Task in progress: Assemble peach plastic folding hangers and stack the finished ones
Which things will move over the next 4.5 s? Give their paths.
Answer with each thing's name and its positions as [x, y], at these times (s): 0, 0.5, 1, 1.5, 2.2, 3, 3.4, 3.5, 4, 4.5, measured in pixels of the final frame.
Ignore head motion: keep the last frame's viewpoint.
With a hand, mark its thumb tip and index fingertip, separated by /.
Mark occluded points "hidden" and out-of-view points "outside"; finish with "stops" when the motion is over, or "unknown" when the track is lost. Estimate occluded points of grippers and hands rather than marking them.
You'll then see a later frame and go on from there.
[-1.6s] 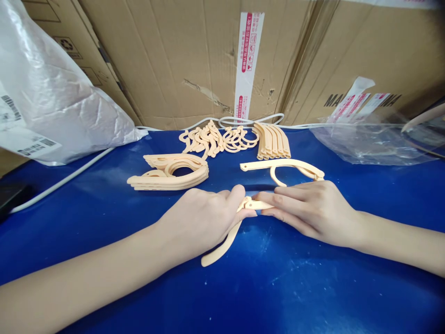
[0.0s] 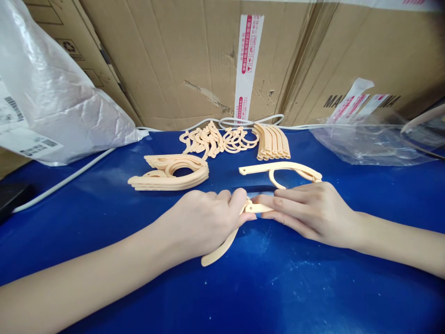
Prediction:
peach folding hanger body with hook: [287, 177] [285, 180] [284, 181] [286, 179] [288, 178] [286, 178] [281, 177] [281, 181] [277, 195] [273, 203]
small peach hanger end clip: [246, 204] hidden hidden hidden hidden [175, 205] [207, 200] [208, 201] [212, 203] [217, 196]
left hand: [257, 217]/[231, 213] [254, 215]/[228, 214] [252, 212]/[231, 211] [250, 213]/[232, 214] [250, 209]/[230, 215] [254, 214]/[239, 217] [244, 208]/[237, 210] [243, 208]/[238, 209] [261, 240]/[237, 231] [237, 220]/[256, 223]
right hand: [270, 215]/[254, 201] [271, 217]/[252, 202] [270, 214]/[252, 202] [268, 217]/[254, 203] [269, 215]/[255, 202] [268, 221]/[250, 206] [278, 207]/[268, 200] [285, 187]/[279, 187] [278, 179]/[268, 182] [275, 179]/[261, 177]

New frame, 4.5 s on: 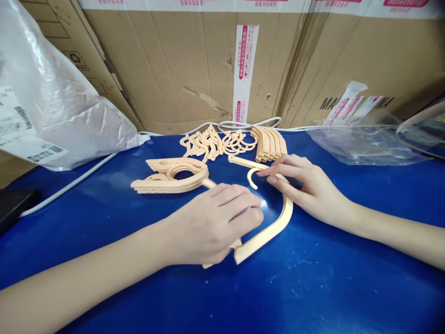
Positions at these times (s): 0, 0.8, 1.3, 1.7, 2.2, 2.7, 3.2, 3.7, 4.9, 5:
peach folding hanger body with hook: [270, 202] [269, 200] [269, 199] [271, 200] [271, 200] [266, 190] [260, 195] [257, 208] [227, 182] [227, 182]
small peach hanger end clip: [217, 197] [250, 224] [249, 222] [263, 227] [253, 209] [245, 194] [238, 180] [245, 185] [231, 160] [231, 161]
small peach hanger end clip: [227, 243] [227, 243] [227, 243] [227, 243] [227, 243] [227, 243] [227, 243] [227, 243] [215, 219] [216, 221]
left hand: [236, 219]/[254, 222] [241, 212]/[254, 198] [241, 214]/[252, 215] [249, 227]/[266, 237] [253, 259]/[271, 232] [245, 203]/[248, 198] [241, 198]/[228, 204] [245, 199]/[235, 192] [222, 163]/[219, 165] [223, 164]/[219, 166]
right hand: [272, 180]/[259, 179] [269, 182]/[261, 179] [270, 183]/[261, 179] [270, 182]/[262, 178] [271, 181]/[262, 178] [274, 184]/[264, 181] [271, 195]/[264, 193] [276, 217]/[252, 208] [248, 281]/[212, 245] [249, 285]/[213, 248]

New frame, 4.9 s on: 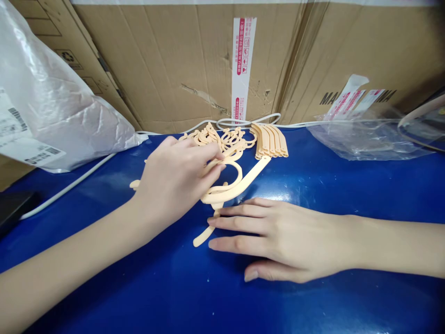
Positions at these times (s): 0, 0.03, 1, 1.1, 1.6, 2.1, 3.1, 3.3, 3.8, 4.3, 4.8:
peach folding hanger body with hook: [226, 181] [226, 182] [235, 197] [235, 196] [237, 199] [243, 192] [242, 191] [242, 192] stops
small peach hanger end clip: [229, 159] [230, 159] [238, 174] [237, 173] [237, 169] [240, 169] [239, 170] [239, 170] [240, 172] [241, 173] [242, 175]
small peach hanger end clip: [214, 219] [216, 221] [287, 195] [294, 192] [293, 191] [288, 171] [288, 185] [288, 188] [287, 188] [286, 191] [288, 192]
left hand: [221, 162]/[218, 164] [221, 163]/[218, 165] [225, 181]/[226, 181] [223, 180]/[224, 181] [262, 225]/[254, 206] [256, 214]/[249, 213] [253, 209]/[251, 207] [253, 209]/[251, 208] [252, 210]/[249, 210] stops

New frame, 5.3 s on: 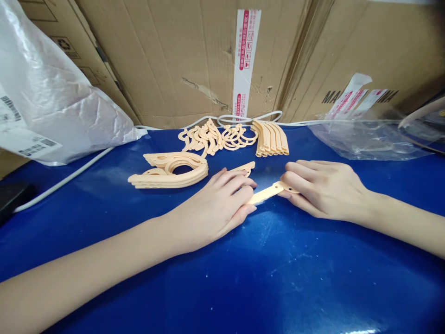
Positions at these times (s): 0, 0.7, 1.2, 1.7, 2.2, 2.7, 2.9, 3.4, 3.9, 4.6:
right hand: [280, 192]/[290, 191] [276, 197]/[291, 197] [275, 202]/[295, 202] [277, 205]/[299, 204] [277, 199]/[295, 202] [278, 197]/[291, 195] [279, 196]/[292, 192] [278, 195]/[285, 192] [279, 195]/[288, 195] [284, 206]/[299, 205]

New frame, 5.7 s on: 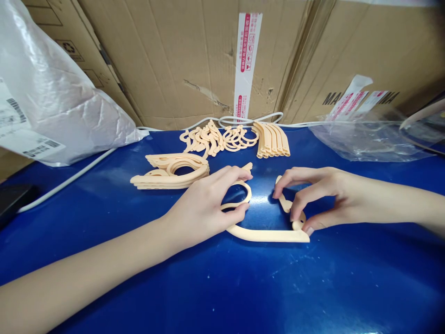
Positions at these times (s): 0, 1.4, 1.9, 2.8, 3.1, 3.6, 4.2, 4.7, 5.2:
peach folding hanger body with hook: [240, 209] [238, 212] [237, 212] [242, 208] [248, 202] [267, 201] [273, 203] [269, 208] [262, 188]
small peach hanger end clip: hidden hidden hidden hidden hidden hidden hidden [247, 214] [243, 197]
small peach hanger end clip: [289, 206] [262, 222] [261, 224] [280, 223] [278, 202] [276, 176] [263, 178] [253, 194] [246, 175]
left hand: [242, 200]/[253, 181] [239, 193]/[244, 179] [239, 190]/[242, 181] [243, 195]/[244, 188] [248, 197]/[250, 194] [236, 194]/[253, 185] [246, 205]/[258, 187] [264, 236]/[263, 189] [258, 212]/[252, 171]
right hand: [307, 235]/[297, 232] [285, 264]/[269, 237] [285, 266]/[272, 242] [287, 236]/[265, 238] [285, 214]/[263, 208] [285, 185]/[285, 195] [285, 191]/[271, 191] [280, 198]/[275, 191] [285, 181]/[297, 193]

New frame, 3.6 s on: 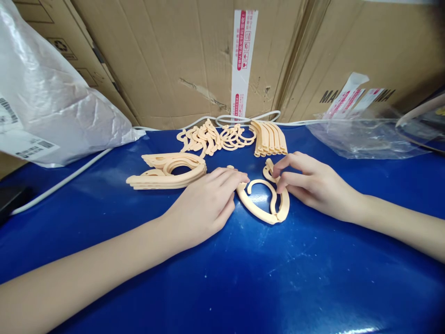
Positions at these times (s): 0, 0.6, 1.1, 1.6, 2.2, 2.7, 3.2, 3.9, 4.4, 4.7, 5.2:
peach folding hanger body with hook: [263, 199] [269, 201] [265, 206] [258, 187] [258, 187] [255, 193] [259, 188] [162, 158] [165, 161] stops
small peach hanger end clip: hidden hidden [243, 212] [239, 196] [239, 196] [237, 204] [238, 197] [138, 165] [145, 169] [147, 170] [150, 169]
small peach hanger end clip: [272, 174] [259, 176] [249, 193] [241, 174] [242, 174] hidden hidden [144, 148] [149, 153] [152, 154] [154, 155]
left hand: [232, 193]/[250, 184] [242, 204]/[254, 185] [260, 235]/[259, 187] [254, 210]/[248, 169] [252, 212]/[248, 167] [253, 218]/[256, 172] [252, 207]/[261, 161] [160, 172]/[163, 139] [165, 174]/[169, 141] [168, 175]/[173, 143] [171, 176]/[174, 143]
right hand: [282, 184]/[281, 193] [281, 189]/[267, 189] [276, 196]/[271, 190] [281, 179]/[293, 191] [281, 180]/[295, 194] [279, 189]/[291, 201] [290, 157]/[279, 169] [277, 204]/[256, 195] stops

